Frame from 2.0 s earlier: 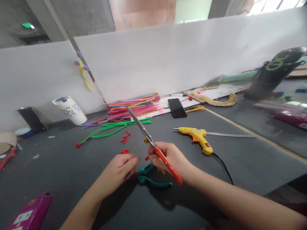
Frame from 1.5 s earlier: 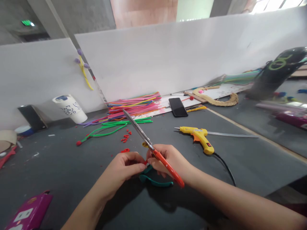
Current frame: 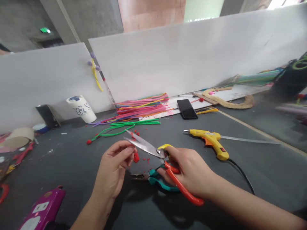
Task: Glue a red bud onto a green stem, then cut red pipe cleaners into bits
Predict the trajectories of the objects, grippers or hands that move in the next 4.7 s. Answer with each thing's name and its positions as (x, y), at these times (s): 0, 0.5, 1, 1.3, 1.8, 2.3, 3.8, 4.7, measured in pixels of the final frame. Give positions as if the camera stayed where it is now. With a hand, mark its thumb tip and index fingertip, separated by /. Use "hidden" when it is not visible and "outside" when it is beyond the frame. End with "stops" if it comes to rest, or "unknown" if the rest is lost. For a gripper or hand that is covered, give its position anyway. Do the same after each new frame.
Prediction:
red and yellow handled scissors: (163, 160) (160, 162) (160, 162) (160, 162) (161, 162) (160, 162) (171, 147) (164, 154)
short red pipe cleaner piece: (135, 149) (128, 144) (127, 144) (129, 145) (126, 145) (125, 145) (152, 162) (158, 170)
left hand: (134, 148)/(132, 146) (128, 146)/(128, 145) (126, 148)/(126, 145) (130, 151)/(132, 151) (126, 147)/(125, 144) (126, 147)/(125, 145) (153, 164)/(153, 167) (160, 173)/(158, 175)
right hand: (160, 168)/(166, 162) (160, 169)/(169, 165) (158, 170)/(168, 166) (160, 170)/(169, 165) (158, 170)/(169, 166) (159, 170)/(167, 167) (161, 161)/(162, 163) (163, 171)/(164, 170)

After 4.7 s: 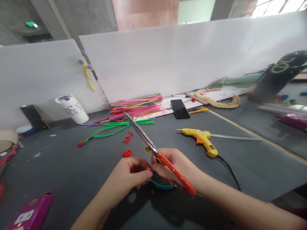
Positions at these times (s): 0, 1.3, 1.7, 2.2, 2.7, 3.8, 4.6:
red and yellow handled scissors: (156, 153) (154, 161) (153, 161) (153, 161) (153, 162) (152, 162) (152, 154)
short red pipe cleaner piece: (151, 170) (120, 146) (118, 146) (117, 145) (117, 146) (116, 147) hidden
left hand: (153, 172)/(150, 175) (123, 149)/(122, 148) (120, 148)/(119, 146) (121, 148)/(121, 148) (120, 148)/(120, 148) (118, 148)/(116, 146) (150, 173)/(152, 175)
right hand: (155, 170)/(156, 170) (153, 168)/(161, 165) (154, 168)/(162, 164) (153, 171)/(160, 164) (150, 173)/(161, 168) (152, 170)/(162, 169) (157, 169)/(159, 169)

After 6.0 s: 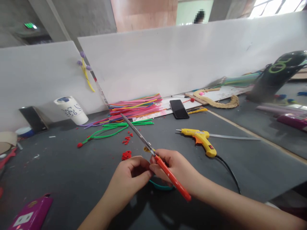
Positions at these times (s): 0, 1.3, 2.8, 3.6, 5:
red and yellow handled scissors: (154, 154) (153, 164) (156, 155) (160, 149) (158, 153)
short red pipe cleaner piece: hidden (118, 150) hidden (153, 171) (138, 156)
left hand: (151, 173)/(153, 173) (121, 153)/(121, 151) (149, 173)/(154, 174) (151, 171)/(153, 174) (138, 157)/(137, 158)
right hand: (154, 171)/(156, 170) (150, 175)/(161, 169) (153, 168)/(158, 169) (152, 166)/(155, 168) (150, 168)/(160, 165)

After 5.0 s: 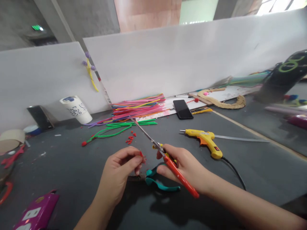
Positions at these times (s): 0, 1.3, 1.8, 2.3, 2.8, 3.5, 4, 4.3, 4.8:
red and yellow handled scissors: (163, 153) (157, 162) (156, 162) (156, 163) (155, 161) (161, 147) (165, 145) stops
short red pipe cleaner piece: (142, 155) (124, 146) (124, 145) (124, 145) (126, 148) (154, 169) hidden hidden hidden
left hand: (142, 157)/(141, 157) (125, 150)/(124, 148) (125, 149)/(124, 148) (125, 148)/(123, 146) (125, 149)/(124, 147) (154, 165)/(153, 174) (142, 156)/(140, 159) (122, 146)/(123, 149) (121, 147)/(123, 146)
right hand: (154, 168)/(164, 165) (154, 172)/(163, 167) (152, 172)/(162, 169) (152, 172)/(162, 169) (153, 170)/(165, 171) (157, 162)/(158, 165) (157, 157)/(160, 161) (159, 157)/(164, 159) (160, 155)/(164, 158)

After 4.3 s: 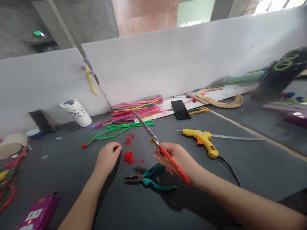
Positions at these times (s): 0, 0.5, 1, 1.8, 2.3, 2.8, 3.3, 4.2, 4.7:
red and yellow handled scissors: (159, 146) (160, 145) (158, 147) (155, 151) (154, 153) (155, 152) (156, 152) (155, 160) (153, 165)
short red pipe cleaner piece: hidden hidden hidden (149, 165) (151, 167) (152, 167) (143, 162) (124, 151) (118, 150)
left hand: (121, 147)/(122, 151) (119, 149)/(122, 147) (128, 154)/(130, 157) (150, 167)/(146, 159) (154, 169)/(149, 163) (154, 168)/(153, 168) (154, 166)/(152, 166) (124, 153)/(123, 154) (119, 152)/(118, 153)
right hand: (155, 157)/(160, 160) (156, 156)/(161, 159) (156, 159)/(161, 162) (152, 165)/(154, 165) (154, 168)/(154, 168) (156, 166)/(157, 166) (155, 165)/(156, 164) (153, 170)/(159, 164) (154, 173)/(160, 169)

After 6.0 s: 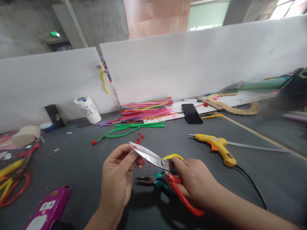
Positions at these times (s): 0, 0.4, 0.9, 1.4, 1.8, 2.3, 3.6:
red and yellow handled scissors: (166, 168) (166, 167) (176, 153) (172, 156) (171, 155) (165, 166) (167, 165)
short red pipe cleaner piece: (135, 147) (134, 146) (164, 165) (167, 170) (155, 160) (139, 148) (136, 148)
left hand: (136, 151)/(137, 150) (135, 150)/(135, 149) (165, 167)/(165, 169) (168, 170)/(166, 170) (168, 173)/(169, 173) (141, 150)/(141, 151) (140, 150)/(140, 150)
right hand: (166, 178)/(173, 174) (166, 176)/(175, 174) (170, 167)/(171, 167) (173, 174)/(176, 172) (170, 169)/(175, 171) (163, 179)/(173, 171) (164, 177)/(174, 171)

